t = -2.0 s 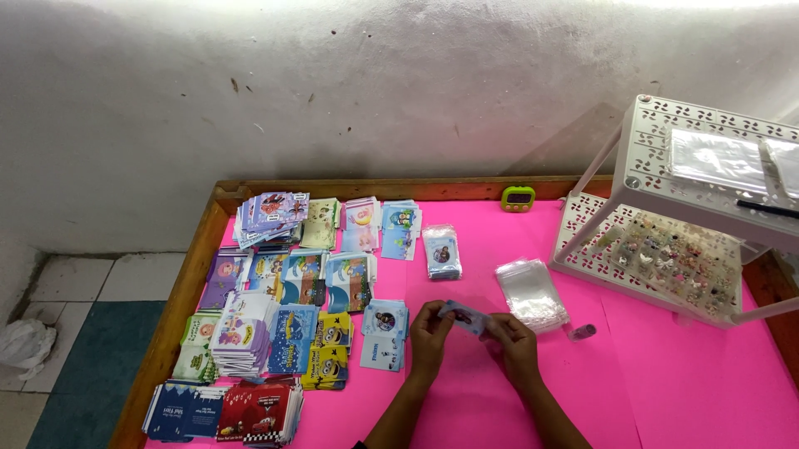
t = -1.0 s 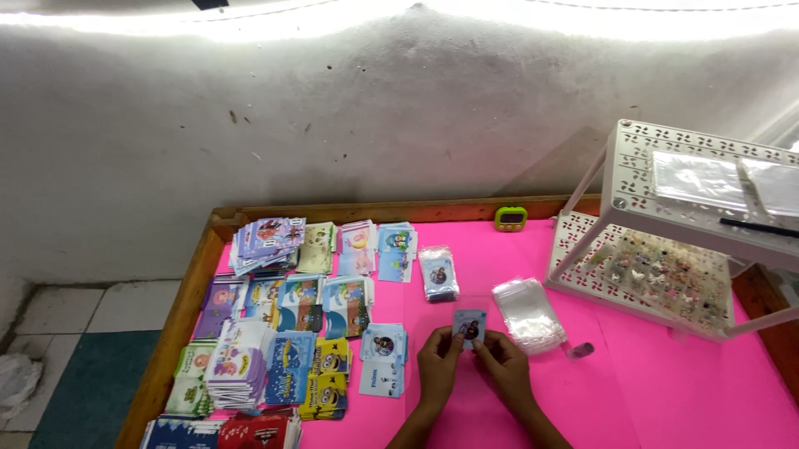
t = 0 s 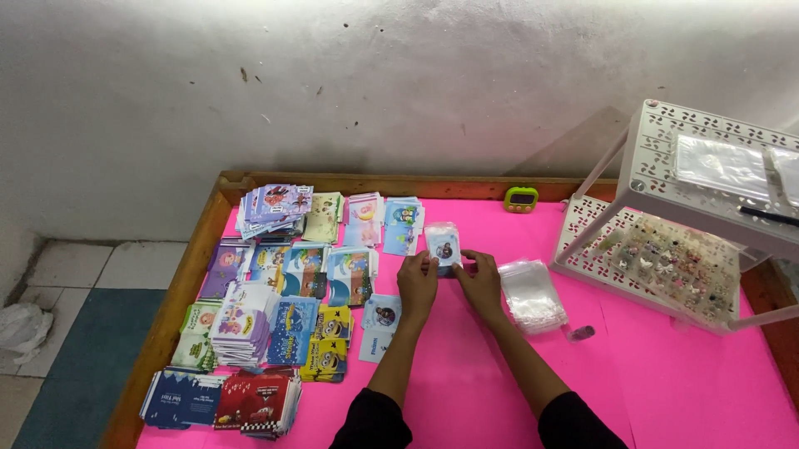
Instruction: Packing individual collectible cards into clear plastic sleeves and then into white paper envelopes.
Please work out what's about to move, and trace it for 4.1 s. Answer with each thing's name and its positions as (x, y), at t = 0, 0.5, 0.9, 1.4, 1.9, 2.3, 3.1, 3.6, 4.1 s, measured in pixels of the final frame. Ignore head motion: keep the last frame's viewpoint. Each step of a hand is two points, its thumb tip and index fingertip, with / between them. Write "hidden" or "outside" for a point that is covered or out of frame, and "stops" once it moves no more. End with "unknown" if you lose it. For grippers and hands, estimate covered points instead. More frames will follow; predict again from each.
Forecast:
unfolded blue and white paper envelope: (380, 328) (380, 328) (380, 328) (380, 328) (380, 328) (382, 334) (425, 328) (456, 323) (452, 321)
small glue stick: (582, 333) (582, 333) (582, 333) (582, 333) (582, 333) (582, 333) (582, 333) (584, 335) (482, 314)
left hand: (435, 259)/(427, 254) (453, 273)/(436, 250) (449, 276)/(437, 255) (447, 276)/(436, 255) (387, 306)/(392, 291) (386, 305)/(390, 297) (438, 271)/(438, 264) (475, 369)/(468, 346) (472, 331)/(475, 316)
right hand: (452, 265)/(462, 252) (453, 281)/(459, 254) (450, 283)/(461, 256) (454, 279)/(462, 258) (469, 334)/(466, 319) (466, 333)/(464, 320) (487, 338)/(482, 323) (572, 334)/(581, 329) (472, 322)/(475, 312)

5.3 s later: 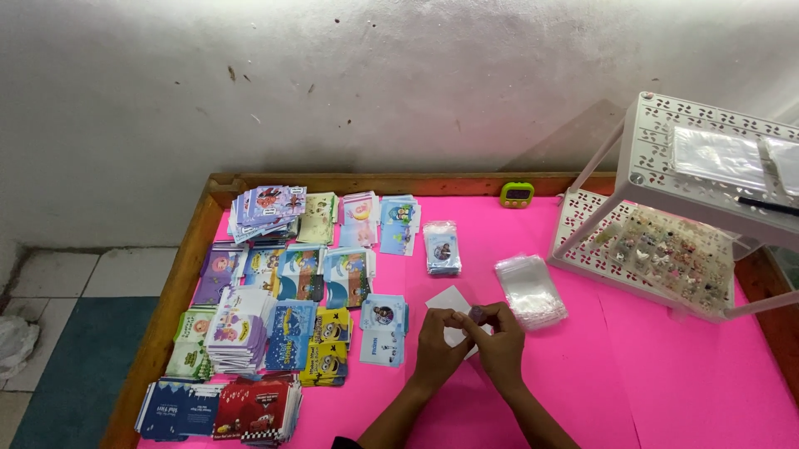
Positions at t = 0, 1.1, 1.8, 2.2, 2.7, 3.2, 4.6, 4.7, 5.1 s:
small glue stick: (479, 314) (493, 330) (502, 329) (495, 335) (493, 326) (483, 330) (483, 364) stops
left hand: (473, 331)/(458, 320) (488, 341)/(477, 321) (490, 346)/(489, 325) (492, 349)/(490, 329) (486, 343)/(479, 322) (485, 337)/(481, 315) (466, 331)/(470, 317) stops
right hand: (460, 317)/(474, 319) (495, 327)/(488, 320) (497, 331)/(488, 320) (505, 328)/(493, 327) (494, 331)/(489, 317) (480, 339)/(479, 320) (482, 375)/(481, 364) stops

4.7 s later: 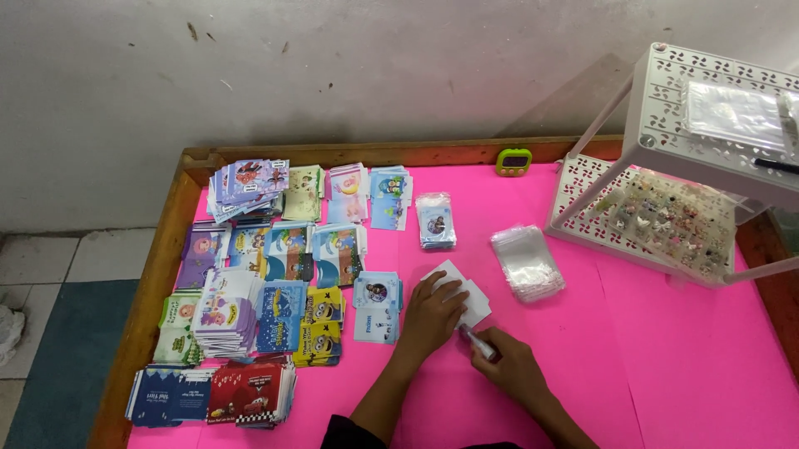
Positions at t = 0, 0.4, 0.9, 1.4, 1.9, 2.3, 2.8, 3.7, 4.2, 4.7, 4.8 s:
small glue stick: (478, 343) (478, 340) (487, 303) (491, 312) (491, 324) (506, 328) (506, 328) (498, 321) (470, 336) (481, 298) (484, 300)
right hand: (476, 355)/(477, 345) (478, 353)/(478, 344) (481, 311)/(486, 308) (486, 321)/(489, 314) (485, 339)/(490, 325) (566, 311)/(581, 291) unknown

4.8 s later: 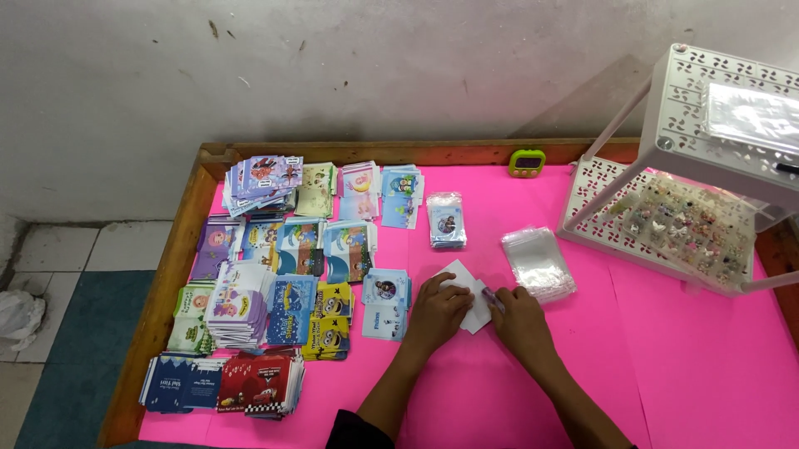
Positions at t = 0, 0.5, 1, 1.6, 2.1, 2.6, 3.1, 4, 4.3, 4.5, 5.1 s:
small glue stick: (493, 301) (499, 319) (483, 344) (492, 300) (496, 325) (566, 309) (583, 305) stops
left hand: (469, 301)/(471, 299) (468, 301)/(471, 295) (468, 301)/(471, 296) (467, 301)/(470, 300) (467, 299)/(471, 296) (459, 304)/(477, 297) (469, 324)/(469, 308) (461, 319)/(466, 306) stops
right hand: (491, 305)/(496, 296) (492, 322)/(501, 319) (477, 341)/(486, 339) (482, 304)/(493, 298) (488, 328)/(499, 326) (552, 316)/(562, 305) (587, 323)/(617, 305) (478, 317)/(486, 314) (476, 315)/(483, 319) (467, 322)/(492, 332) (490, 322)/(506, 329)

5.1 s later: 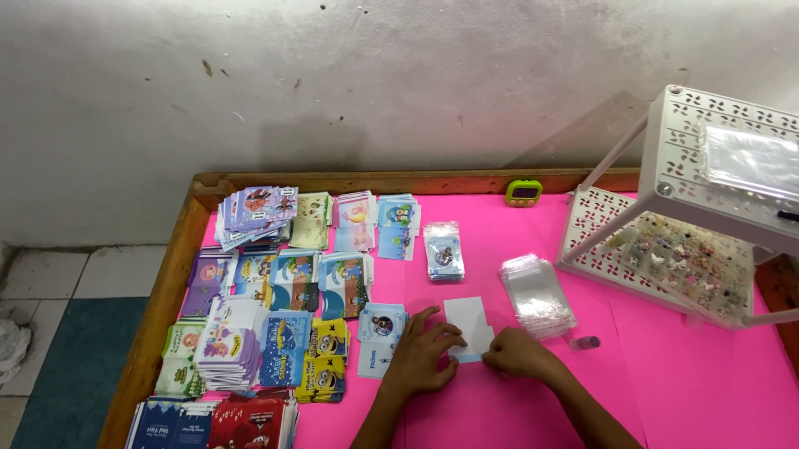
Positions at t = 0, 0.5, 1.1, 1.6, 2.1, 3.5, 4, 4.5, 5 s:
unfolded blue and white paper envelope: (468, 329) (466, 327) (468, 329) (468, 329) (460, 335) (458, 358) stops
left hand: (456, 361)/(464, 345) (456, 362)/(463, 345) (456, 360)/(464, 346) (456, 364)/(464, 349) (471, 368)/(467, 351) (452, 347)/(461, 338) (453, 347)/(460, 342) (452, 348)/(463, 336) (464, 350)/(460, 337)
right hand: (488, 359)/(505, 367) (468, 361)/(479, 373) (489, 361)/(504, 377) (469, 365)/(475, 379) (482, 350)/(487, 337) (473, 331)/(484, 342) (462, 332)/(478, 345) (486, 342)/(500, 354) (478, 340)/(478, 328)

